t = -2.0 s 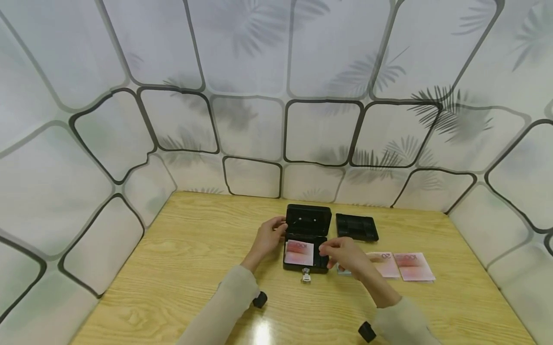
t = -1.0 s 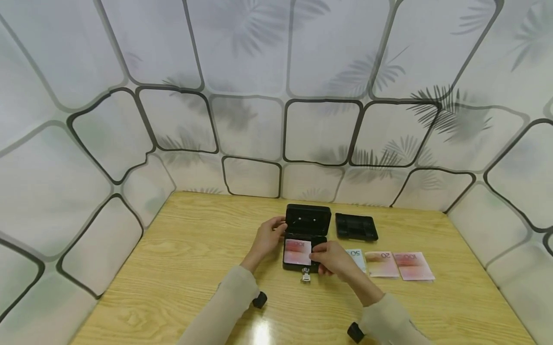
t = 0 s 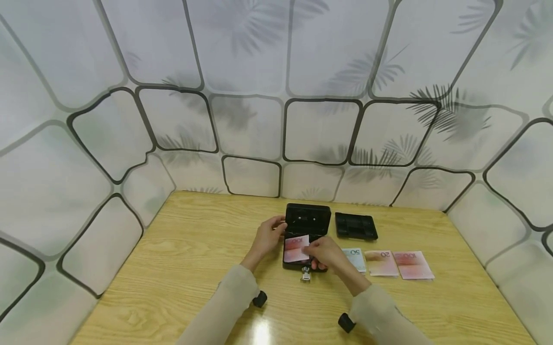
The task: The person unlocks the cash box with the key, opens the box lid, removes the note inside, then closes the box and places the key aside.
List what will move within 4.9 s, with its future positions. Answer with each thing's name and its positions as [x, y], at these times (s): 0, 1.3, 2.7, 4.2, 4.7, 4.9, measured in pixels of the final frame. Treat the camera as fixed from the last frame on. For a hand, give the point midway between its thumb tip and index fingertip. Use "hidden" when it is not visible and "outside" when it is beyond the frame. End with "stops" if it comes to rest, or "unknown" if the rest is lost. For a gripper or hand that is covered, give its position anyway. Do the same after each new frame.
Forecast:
pink 100 banknote: [296, 249] [302, 239] [336, 234] [392, 262] [380, 279] [374, 285]
right hand: [304, 254] [310, 245] [344, 242] [404, 272] [396, 287] [390, 292]

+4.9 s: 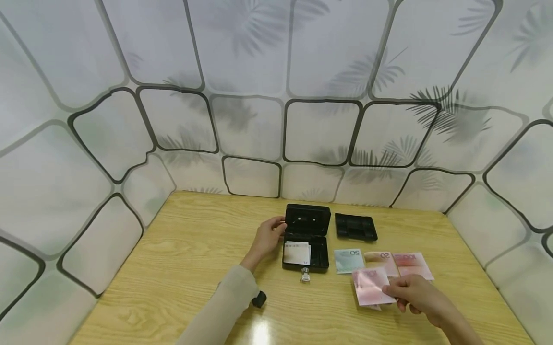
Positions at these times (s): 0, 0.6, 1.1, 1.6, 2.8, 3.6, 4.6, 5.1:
pink 100 banknote: [373, 286] [358, 296] [357, 296] [356, 296] stops
right hand: [389, 293] [373, 305] [370, 304] [367, 300] [364, 261] [342, 248] [314, 247] [308, 253]

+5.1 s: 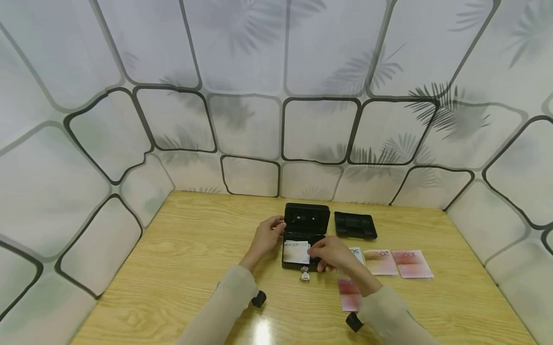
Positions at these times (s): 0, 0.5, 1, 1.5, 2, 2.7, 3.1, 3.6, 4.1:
pale beige banknote: [296, 252] [295, 250] [294, 249] [294, 249] [296, 248] [301, 239] [310, 235] [327, 236] [348, 240]
right hand: [308, 252] [305, 250] [302, 248] [299, 250] [302, 249] [309, 240] [317, 237] [336, 240] [358, 246]

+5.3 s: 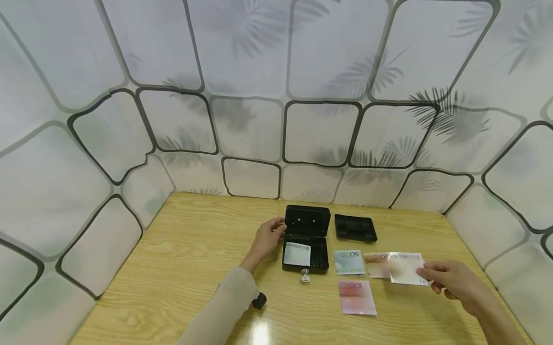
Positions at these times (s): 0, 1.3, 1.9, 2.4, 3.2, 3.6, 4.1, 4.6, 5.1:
pale beige banknote: [407, 268] [393, 299] [393, 294] stops
right hand: [415, 273] [402, 301] [406, 294] [394, 274] [351, 250] [328, 248] [313, 251] [308, 253] [310, 249]

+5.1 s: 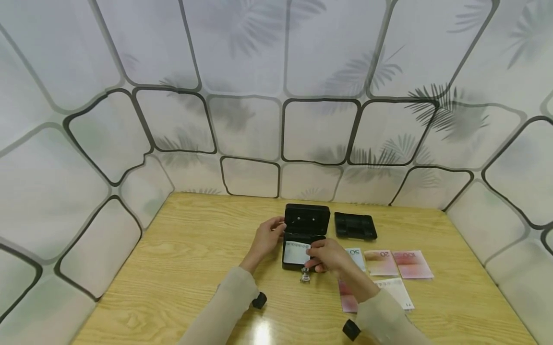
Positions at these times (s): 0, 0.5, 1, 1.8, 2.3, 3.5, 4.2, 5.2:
pale green banknote: [296, 253] [294, 253] [291, 251] [297, 249] [296, 246] [314, 237] [359, 240] [428, 265]
right hand: [309, 248] [308, 249] [305, 250] [300, 250] [302, 245] [324, 239] [372, 247] [441, 271]

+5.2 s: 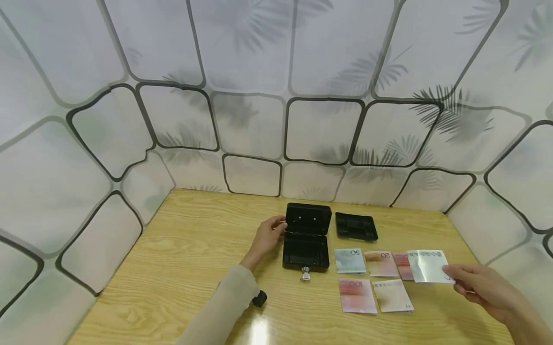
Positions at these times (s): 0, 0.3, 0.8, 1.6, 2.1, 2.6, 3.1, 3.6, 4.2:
pale green banknote: [429, 266] [437, 279] [434, 295] [428, 301] stops
left hand: [286, 220] [287, 220] [286, 220] [286, 220] [286, 220] [286, 220] [276, 219] [261, 219] [265, 220]
right hand: [442, 273] [449, 284] [445, 299] [439, 306] [440, 307] [447, 299] [442, 276] [438, 258] [400, 237]

